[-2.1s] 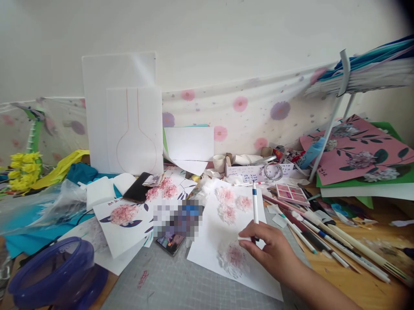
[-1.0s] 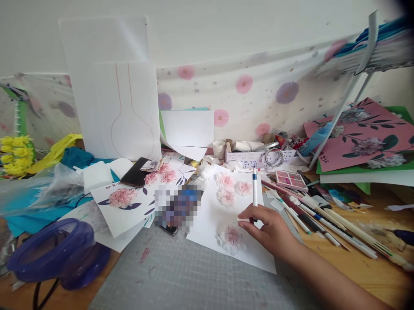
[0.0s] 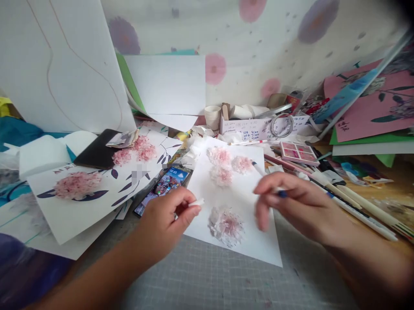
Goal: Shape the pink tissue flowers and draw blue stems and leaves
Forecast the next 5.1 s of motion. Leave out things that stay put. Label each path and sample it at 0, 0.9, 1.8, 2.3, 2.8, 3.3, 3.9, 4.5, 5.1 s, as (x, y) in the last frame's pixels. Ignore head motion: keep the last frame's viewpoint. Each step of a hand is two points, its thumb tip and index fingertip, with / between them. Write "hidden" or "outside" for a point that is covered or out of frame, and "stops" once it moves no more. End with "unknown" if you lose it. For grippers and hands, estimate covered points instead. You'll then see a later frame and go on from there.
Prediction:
white marker with blue band: (267, 178) (250, 211) (248, 212) (257, 202) (252, 207) (249, 200) (254, 191) (259, 192) (244, 201)
white marker cap: (196, 203) (203, 257) (202, 256) (202, 256) (201, 255) (202, 255) (201, 256) (197, 255) (198, 255)
left hand: (194, 208)/(189, 215) (191, 253)/(195, 257) (189, 255)/(194, 257) (187, 253)/(193, 257) (188, 252)/(192, 258) (186, 253)/(194, 255) (185, 254)/(195, 254) (182, 254)/(202, 245) (181, 253)/(197, 248)
right hand: (264, 198)/(255, 197) (260, 195)/(254, 203) (258, 195)/(252, 201) (263, 185)/(258, 196) (261, 187)/(257, 197) (260, 186)/(253, 193) (262, 181)/(257, 188) (267, 175)/(263, 186) (258, 184)/(254, 190)

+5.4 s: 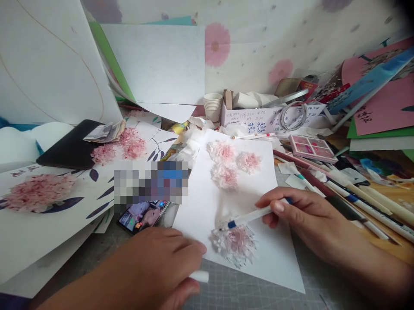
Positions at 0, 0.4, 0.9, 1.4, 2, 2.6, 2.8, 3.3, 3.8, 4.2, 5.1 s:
white marker with blue band: (255, 214) (258, 203) (257, 219) (272, 214) (279, 208) (277, 208) (262, 223) (261, 208) (261, 197) (265, 199) (272, 203)
white marker cap: (199, 276) (200, 277) (201, 277) (199, 277) (197, 275) (198, 276) (198, 274) (200, 277) (198, 273) (196, 270) (197, 269)
left hand: (179, 276)/(192, 275) (183, 276)/(192, 277) (187, 275)/(191, 280) (183, 274)/(188, 281) (184, 274)/(192, 279) (185, 275)/(191, 278) (186, 276)/(189, 279) (187, 278)/(190, 281) (188, 276)/(190, 279) (190, 272)/(192, 272) (194, 272)/(194, 272)
right hand: (271, 195)/(262, 201) (273, 195)/(264, 200) (271, 203)/(262, 208) (279, 190)/(272, 202) (283, 182)/(279, 198) (284, 185)/(278, 200) (274, 189)/(269, 200) (270, 191)/(262, 199) (275, 183)/(270, 191) (275, 187)/(273, 194) (280, 192)/(275, 202)

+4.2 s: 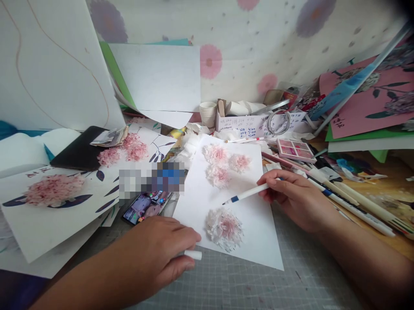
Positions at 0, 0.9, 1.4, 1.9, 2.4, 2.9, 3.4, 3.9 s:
white marker with blue band: (251, 192) (256, 195) (239, 213) (258, 202) (252, 200) (254, 219) (257, 207) (235, 219)
left hand: (188, 256)/(189, 257) (191, 255)/(191, 257) (187, 256)/(192, 256) (188, 262)/(194, 254) (189, 266)/(194, 255) (190, 264)/(195, 253) (188, 258)/(197, 248) (190, 261)/(193, 254)
right hand: (259, 181)/(258, 188) (261, 185)/(259, 194) (247, 201)/(250, 206) (265, 184)/(263, 198) (263, 183)/(265, 201) (263, 191)/(265, 208) (263, 188)/(264, 206) (244, 201)/(250, 216)

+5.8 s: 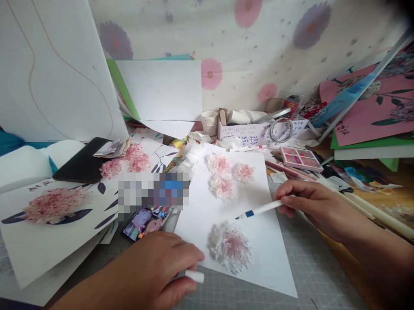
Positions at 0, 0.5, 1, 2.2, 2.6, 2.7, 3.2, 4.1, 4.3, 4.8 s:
white marker with blue band: (265, 208) (263, 215) (271, 211) (266, 211) (264, 216) (272, 221) (271, 231) (265, 238) (262, 241) (264, 243)
right hand: (274, 199)/(274, 205) (275, 199)/(276, 206) (278, 196)/(280, 202) (273, 195)/(278, 206) (273, 199)/(280, 207) (274, 200)/(282, 207) (274, 209)/(280, 215) (267, 218)/(274, 226) (266, 219)/(271, 226) (262, 221)/(269, 231)

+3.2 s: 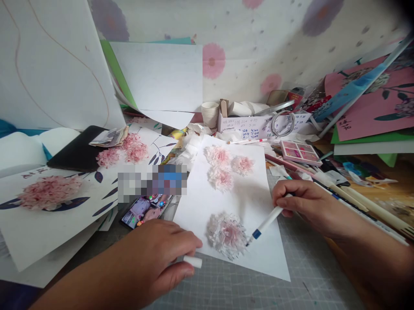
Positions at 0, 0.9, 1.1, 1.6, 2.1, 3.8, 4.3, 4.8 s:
white marker with blue band: (268, 221) (262, 228) (259, 230) (261, 232) (253, 233) (253, 206) (242, 233) (242, 236)
right hand: (272, 200)/(278, 207) (265, 209)/(272, 216) (264, 210)/(269, 217) (259, 211)/(266, 221) (262, 216)/(269, 227) (258, 205)/(262, 209) (258, 232)/(254, 239) (257, 226)/(251, 235)

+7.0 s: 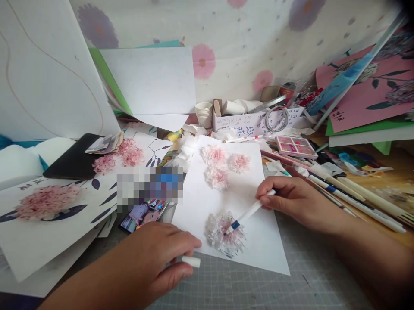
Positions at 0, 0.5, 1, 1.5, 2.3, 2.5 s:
white marker with blue band: (250, 213) (259, 196) (258, 224) (265, 206) (260, 219) (257, 224)
right hand: (255, 197)/(259, 200) (262, 186)/(269, 193) (261, 203)/(267, 204) (263, 192)/(271, 197) (259, 204)/(266, 206) (259, 208)/(265, 209)

